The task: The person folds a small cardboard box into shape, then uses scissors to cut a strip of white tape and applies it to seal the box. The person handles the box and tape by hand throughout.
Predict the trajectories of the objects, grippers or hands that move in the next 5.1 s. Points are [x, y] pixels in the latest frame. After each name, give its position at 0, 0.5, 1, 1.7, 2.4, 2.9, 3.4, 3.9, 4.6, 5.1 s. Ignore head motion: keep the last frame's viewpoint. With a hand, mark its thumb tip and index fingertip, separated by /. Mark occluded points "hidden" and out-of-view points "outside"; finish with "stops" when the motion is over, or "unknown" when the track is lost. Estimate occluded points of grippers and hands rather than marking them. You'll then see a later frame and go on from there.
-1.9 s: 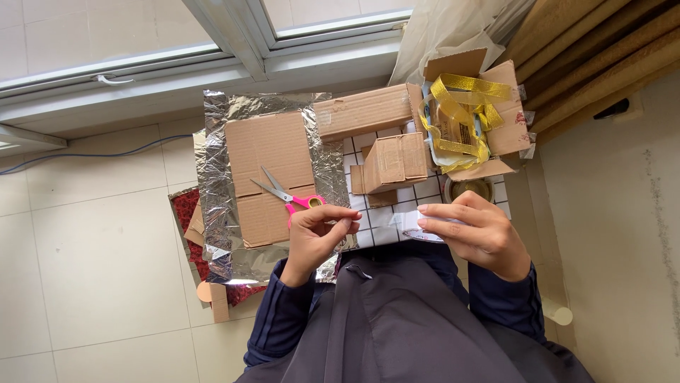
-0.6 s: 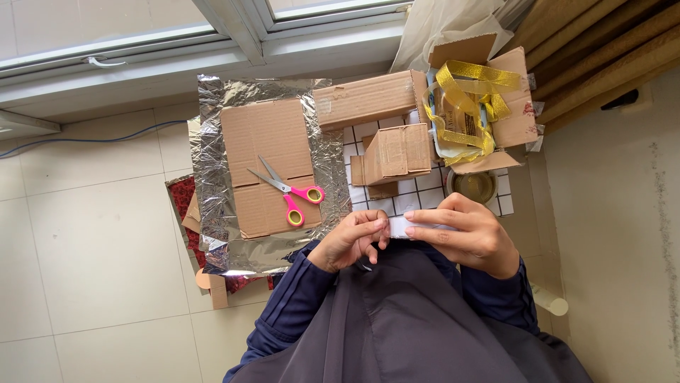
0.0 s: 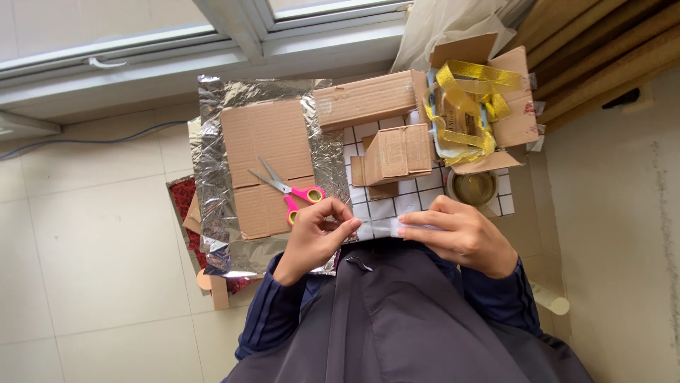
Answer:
roll of clear tape with white core: [416, 228] [411, 225] [378, 229] [385, 216] [358, 192] [359, 199] [354, 196] [352, 198] [364, 204] [354, 224]
left hand: [360, 222]/[353, 222] [348, 208]/[344, 209] [369, 210]/[353, 204] [383, 196]/[380, 161] [391, 192]/[379, 141] [401, 195]/[371, 168] [380, 182]/[374, 155] [382, 183]/[377, 165] [357, 199]/[351, 169] [342, 220]/[333, 189]
right hand: [419, 225]/[400, 231] [401, 233]/[393, 228] [385, 231]/[375, 227] [399, 181]/[414, 154] [396, 181]/[405, 160] [399, 176]/[400, 166] [397, 183]/[398, 161] [408, 175]/[399, 160] [371, 222]/[368, 208] [367, 225]/[359, 226]

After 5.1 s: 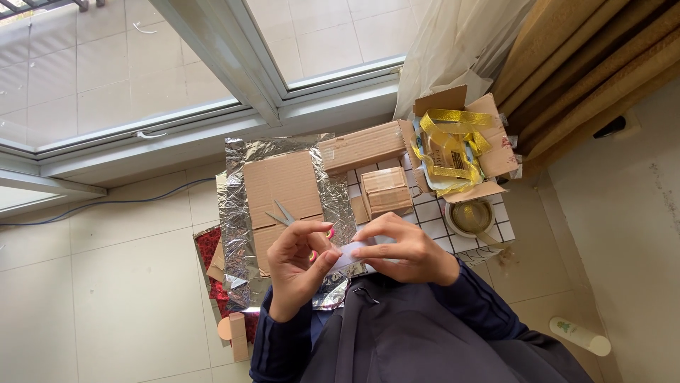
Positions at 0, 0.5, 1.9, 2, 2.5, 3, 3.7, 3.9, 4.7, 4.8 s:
roll of clear tape with white core: [350, 255] [410, 235] [429, 225] [431, 224] [439, 217] [445, 213] [456, 209] [455, 208] [450, 204] [450, 204]
left hand: [338, 252]/[330, 225] [352, 246]/[345, 226] [348, 230]/[345, 233] [345, 231]/[344, 231] [344, 227]/[340, 230] [348, 222]/[344, 222] [349, 220]/[346, 224] [346, 218]/[344, 222] [337, 215]/[334, 219] [335, 214]/[335, 220]
right hand: [362, 255]/[354, 256] [413, 245]/[406, 248] [438, 227]/[423, 242] [435, 226]/[425, 239] [439, 218]/[423, 229] [442, 219]/[439, 224] [441, 207]/[441, 214] stops

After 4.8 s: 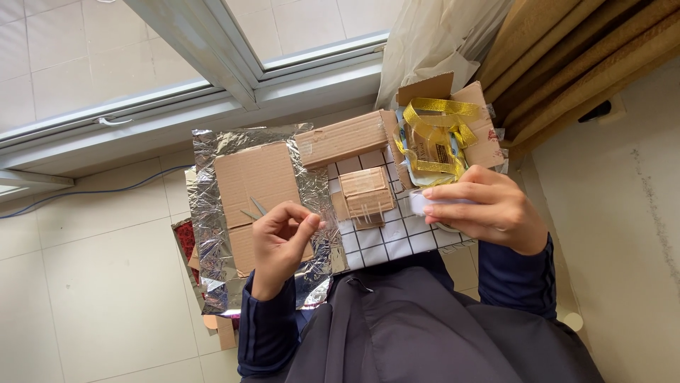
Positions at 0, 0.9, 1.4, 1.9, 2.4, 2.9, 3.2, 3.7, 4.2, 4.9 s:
roll of clear tape with white core: [440, 205] [428, 206] [440, 204] [436, 207] [440, 193] [444, 183] stops
left hand: [320, 214]/[320, 221] [310, 213]/[309, 219] [309, 215]/[307, 223] [311, 208]/[310, 214] [311, 205]/[309, 211] [320, 204]/[318, 208] [320, 204]/[319, 208] [321, 204]/[318, 209] [320, 205]/[319, 209] [324, 205]/[324, 209]
right hand: [429, 210]/[426, 213] [422, 215]/[421, 221] [433, 205]/[426, 217] [434, 206]/[428, 215] [437, 193]/[432, 203] [438, 189]/[435, 193] stops

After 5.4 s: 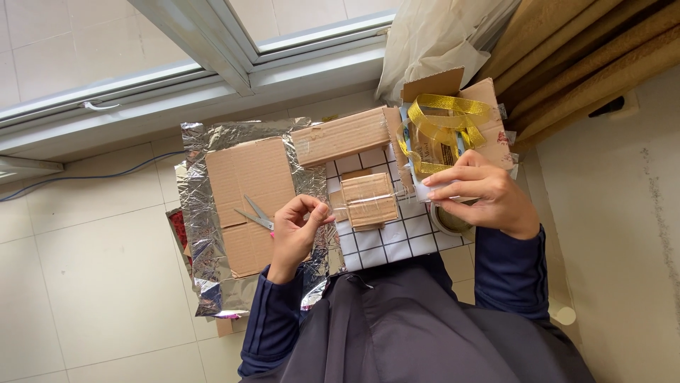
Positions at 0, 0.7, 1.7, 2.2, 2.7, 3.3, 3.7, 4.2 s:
roll of clear tape with white core: [444, 191] [444, 190] [440, 191] [442, 190] [443, 189] [445, 192] [445, 199] [448, 214]
left hand: [326, 202]/[326, 209] [324, 203]/[329, 205] [330, 204]/[327, 206] [320, 204]/[317, 204] [364, 223]/[348, 194] [386, 214]/[381, 179] [387, 215]/[389, 183] [381, 212]/[396, 183]
right hand: [435, 195]/[433, 202] [435, 193]/[432, 199] [429, 195]/[427, 201] [432, 193]/[430, 200] [434, 193]/[431, 197] [432, 196]/[430, 197] [431, 201]/[430, 203] [434, 215]/[432, 217]

